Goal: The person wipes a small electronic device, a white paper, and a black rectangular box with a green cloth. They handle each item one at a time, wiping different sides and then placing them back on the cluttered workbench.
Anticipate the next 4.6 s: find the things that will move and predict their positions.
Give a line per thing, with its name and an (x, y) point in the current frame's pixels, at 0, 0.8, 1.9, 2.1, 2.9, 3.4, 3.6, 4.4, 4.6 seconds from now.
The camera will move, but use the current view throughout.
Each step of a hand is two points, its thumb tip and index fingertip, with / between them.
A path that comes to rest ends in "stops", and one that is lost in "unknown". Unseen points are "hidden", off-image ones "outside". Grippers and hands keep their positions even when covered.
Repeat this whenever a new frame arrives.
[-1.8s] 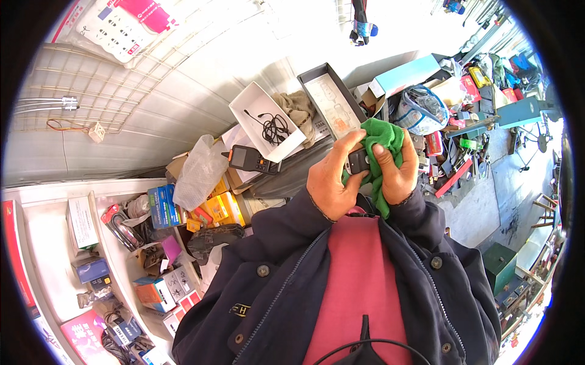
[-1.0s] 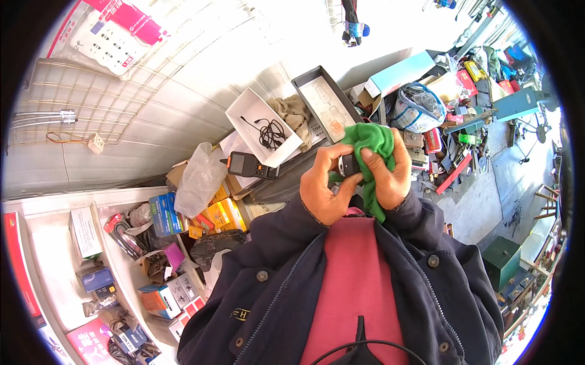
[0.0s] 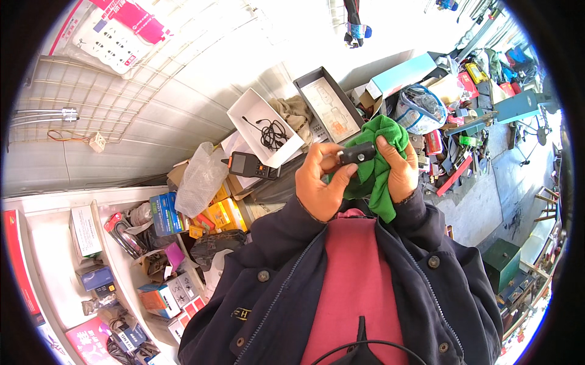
green cloth: (377, 160) (362, 160) (364, 172) (360, 168) (363, 158) (370, 165) (365, 170) (365, 176) (368, 169)
small black key fob: (356, 154) (339, 169) (320, 144) (324, 147) (338, 160) (348, 164) (341, 159) stops
left hand: (352, 167)/(343, 147) (347, 179)/(339, 160) (309, 141)/(319, 135) (313, 142)/(319, 135) (348, 171)/(333, 145) (354, 176)/(338, 152) (349, 172)/(330, 148) (329, 150)/(334, 149) (326, 147)/(336, 144)
right hand: (382, 138)/(383, 124) (355, 165)/(351, 145) (371, 162)/(364, 147) (362, 163)/(358, 140) (359, 167)/(354, 146) (369, 144)/(363, 135) (369, 158)/(359, 137) (374, 143)/(361, 139) (374, 141)/(363, 136)

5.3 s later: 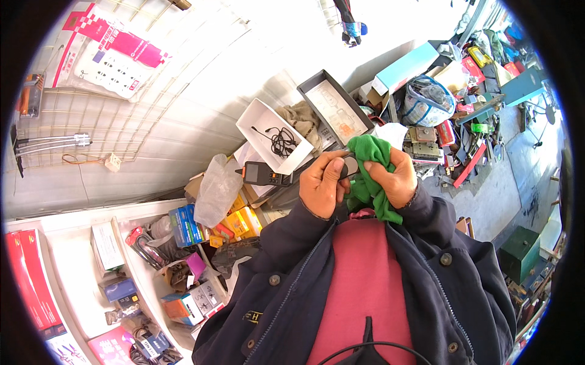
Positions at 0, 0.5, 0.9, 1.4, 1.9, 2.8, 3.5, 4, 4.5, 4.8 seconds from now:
green cloth: (369, 170) (364, 149) (372, 157) (370, 169) (374, 180) (398, 185) (408, 179) (405, 175) (403, 177) (392, 177)
small black key fob: (346, 167) (347, 167) (346, 159) (347, 159) (351, 164) (275, 132) (266, 133) stops
left hand: (339, 158)/(349, 155) (355, 168)/(351, 144) (345, 164)/(346, 144) (350, 166)/(350, 146) (352, 172)/(355, 153) (271, 137)/(275, 127) (349, 141)/(349, 135) (347, 140)/(343, 130) (326, 120)/(328, 119) (327, 124)/(326, 119)
right hand: (367, 163)/(360, 151) (357, 153)/(352, 138) (367, 147)/(362, 134) (363, 152)/(356, 143) (369, 162)/(365, 156) (408, 161)/(399, 160) (414, 154)/(405, 155) (410, 149)/(401, 151) (405, 150)/(400, 159) (392, 168)/(391, 169)

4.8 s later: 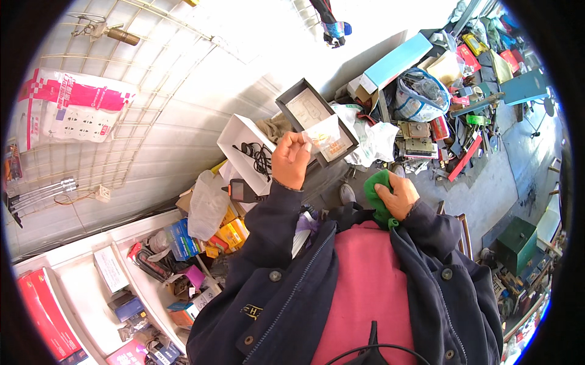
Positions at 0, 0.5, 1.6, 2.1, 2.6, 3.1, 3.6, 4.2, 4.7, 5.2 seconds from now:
green cloth: (378, 193) (385, 214) (413, 214) (416, 217) (427, 230) (425, 225) (400, 210) (351, 180) (347, 215) (359, 210)
small clear zip bag with orange print: (323, 134) (331, 149) (327, 134) (352, 153) (419, 189) (419, 184) (357, 150) (307, 183) (336, 172) (351, 170)
small clear zip bag with orange print: (335, 148) hidden hidden (361, 152) (432, 191) (432, 188) (402, 169) (331, 143) (324, 127) (324, 127)
left hand: (307, 145)/(306, 140) (331, 152)/(327, 147) (319, 136)/(314, 132) (337, 161)/(339, 152) (404, 194)/(411, 184) (407, 177)/(408, 168) (332, 148)/(339, 149) (289, 192)/(294, 188) (315, 180)/(321, 181) (333, 180)/(336, 183)
right hand: (378, 185)/(378, 184) (386, 205)/(385, 203) (413, 203)/(416, 197) (419, 204)/(411, 185) (435, 201)/(424, 196) (432, 197)/(420, 198) (409, 177)/(396, 182) (343, 142)/(338, 159) (340, 184)/(335, 185) (362, 179)/(353, 176)

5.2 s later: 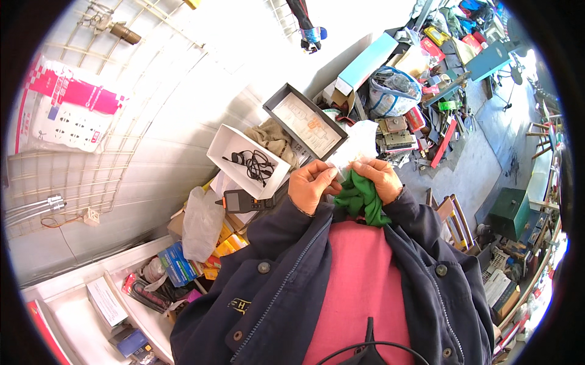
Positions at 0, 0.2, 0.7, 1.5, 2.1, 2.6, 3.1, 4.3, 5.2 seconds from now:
green cloth: (360, 196) (367, 181) (367, 160) (355, 190) (358, 194) (355, 199) (359, 185) (364, 197) (356, 204)
small black key fob: (239, 158) (239, 158) (239, 158) (239, 158) (239, 158) (239, 158) (239, 158) (236, 159) (336, 207)
small clear zip bag with orange print: (346, 159) (340, 152) (353, 167) (336, 171) (339, 174) (339, 176) (341, 171) (346, 176) (338, 186)
left hand: (330, 170)/(334, 173) (326, 165)/(327, 164) (355, 176)/(355, 172) (335, 170)/(335, 174) (338, 180)/(337, 184) (339, 188)/(335, 192) (345, 182)/(336, 185) (235, 163)/(233, 156) (326, 204)/(337, 194)
right hand: (358, 165)/(348, 165) (383, 148)/(374, 144) (360, 153)/(364, 142) (342, 185)/(346, 174) (350, 177)/(350, 176) (348, 189)/(351, 187) (352, 182)/(359, 180) (361, 183)/(365, 183) (349, 193)/(350, 190)

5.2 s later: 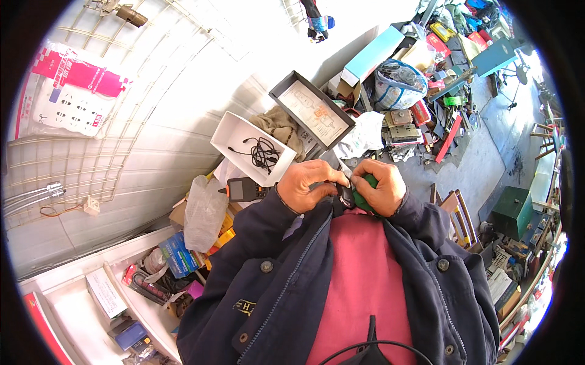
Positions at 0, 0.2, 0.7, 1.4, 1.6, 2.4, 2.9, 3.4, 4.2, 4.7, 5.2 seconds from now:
small black key fob: (345, 193) (346, 196) (343, 194) (341, 185) (340, 185) (338, 185) (337, 185) (334, 188) (334, 188) (331, 182) (333, 188)
left hand: (334, 191)/(346, 181) (335, 194)/(348, 184) (338, 190)/(333, 177) (336, 182)/(336, 182) (337, 181)/(336, 178) (335, 183)/(333, 180) (334, 187)/(331, 188) (331, 187)/(326, 189) (332, 190)/(331, 188) (341, 187)/(338, 171) (324, 168)/(329, 171)
right hand: (357, 180)/(358, 178) (356, 186)/(356, 181) (354, 186)/(352, 183) (353, 178)/(354, 177) (354, 177)/(355, 177) (351, 178)/(353, 178) (351, 182)/(355, 182) (347, 183)/(352, 182) (344, 185)/(352, 182) (356, 177)/(356, 181) (348, 171)/(349, 170)

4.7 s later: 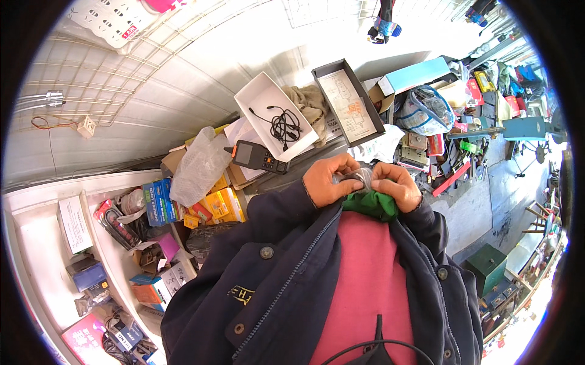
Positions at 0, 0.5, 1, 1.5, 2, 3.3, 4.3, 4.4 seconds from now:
green cloth: (370, 203) (377, 196) (376, 193) (378, 195) (373, 192) (390, 181) (323, 183) (321, 178)
small black key fob: (355, 179) (352, 185) (354, 184) (358, 187) hidden hidden (139, 208) (113, 217)
small clear zip bag with orange print: (356, 178) (354, 178) (355, 177) (361, 176) hidden (365, 173) (132, 202) (107, 214)
left hand: (357, 186)/(358, 170) (347, 162)/(350, 166) (348, 163)/(354, 164) (357, 169)/(359, 169) (354, 167)/(352, 165) (367, 176)/(363, 173) (122, 205)/(125, 202) (93, 215)/(97, 211)
right hand: (375, 182)/(372, 186) (368, 174)/(367, 173) (371, 166)/(369, 171) (371, 170)/(372, 171) (364, 169)/(367, 169) (375, 169)/(378, 170) (308, 169)/(311, 167) (306, 166)/(309, 165)

